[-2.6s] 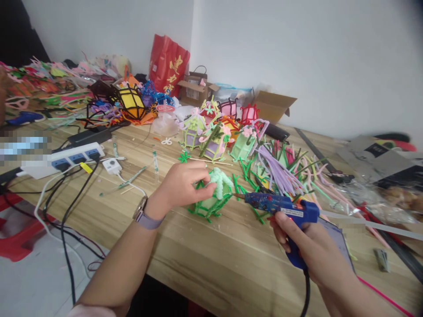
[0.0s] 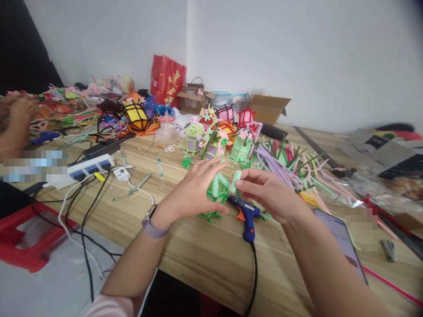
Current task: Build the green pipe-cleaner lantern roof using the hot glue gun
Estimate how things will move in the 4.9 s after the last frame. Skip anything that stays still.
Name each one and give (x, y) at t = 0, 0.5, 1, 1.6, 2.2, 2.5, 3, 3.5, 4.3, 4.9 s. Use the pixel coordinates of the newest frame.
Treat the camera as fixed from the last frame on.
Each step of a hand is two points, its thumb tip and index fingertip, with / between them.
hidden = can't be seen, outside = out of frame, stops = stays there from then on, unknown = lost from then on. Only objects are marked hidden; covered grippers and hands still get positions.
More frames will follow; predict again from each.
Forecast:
short mint-green pipe-cleaner piece: (235, 181) (227, 183) (243, 173) (229, 180) (226, 183) (224, 185) (222, 182) stops
left hand: (231, 212)/(231, 165) (221, 200)/(228, 168) (222, 200)/(228, 166) (220, 199)/(227, 165) (219, 199)/(228, 166) (219, 199)/(229, 166) (219, 200)/(225, 161) stops
right hand: (233, 183)/(238, 185) (223, 189)/(228, 187) (239, 174)/(239, 182) (224, 184)/(229, 176) (224, 186)/(224, 182) (223, 188)/(222, 184) (223, 186)/(224, 177) (222, 186)/(227, 179) (221, 185)/(228, 181) (223, 184)/(229, 186)

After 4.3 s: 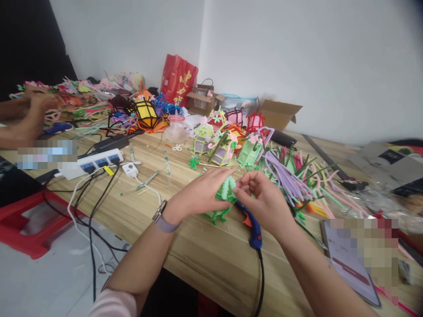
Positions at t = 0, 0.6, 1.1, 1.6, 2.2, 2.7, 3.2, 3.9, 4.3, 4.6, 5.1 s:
left hand: (230, 205)/(239, 170) (232, 205)/(240, 168) (229, 202)/(240, 168) (228, 200)/(238, 173) (232, 201)/(229, 188) (227, 192)/(227, 194) (227, 194)/(228, 193) (228, 195)/(228, 190) (231, 194)/(229, 192) (230, 193)/(227, 192) (229, 191)/(228, 192)
right hand: (234, 189)/(240, 185) (235, 187)/(241, 190) (248, 186)/(243, 189) (231, 187)/(236, 195) (231, 184)/(234, 189) (239, 181)/(242, 185) (234, 187)/(235, 190) stops

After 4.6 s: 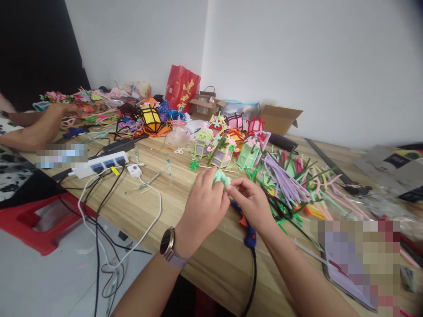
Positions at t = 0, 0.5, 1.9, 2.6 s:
right hand: (225, 187)/(226, 189) (225, 187)/(227, 189) (377, 287)/(358, 281) (275, 236)/(273, 238)

